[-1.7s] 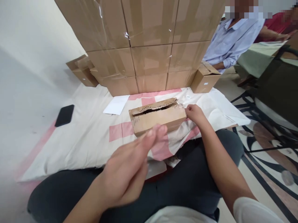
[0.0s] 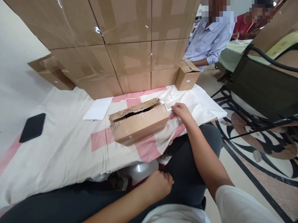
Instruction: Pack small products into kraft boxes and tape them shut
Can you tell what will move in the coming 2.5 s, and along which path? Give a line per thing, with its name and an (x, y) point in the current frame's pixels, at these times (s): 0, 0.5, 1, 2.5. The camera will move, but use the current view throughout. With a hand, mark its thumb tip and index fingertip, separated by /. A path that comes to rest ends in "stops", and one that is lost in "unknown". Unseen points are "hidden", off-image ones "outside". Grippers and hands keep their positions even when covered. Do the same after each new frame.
left hand: (173, 185)/(169, 182) (174, 135)/(182, 131) (171, 109)/(168, 100) (172, 110)/(171, 101)

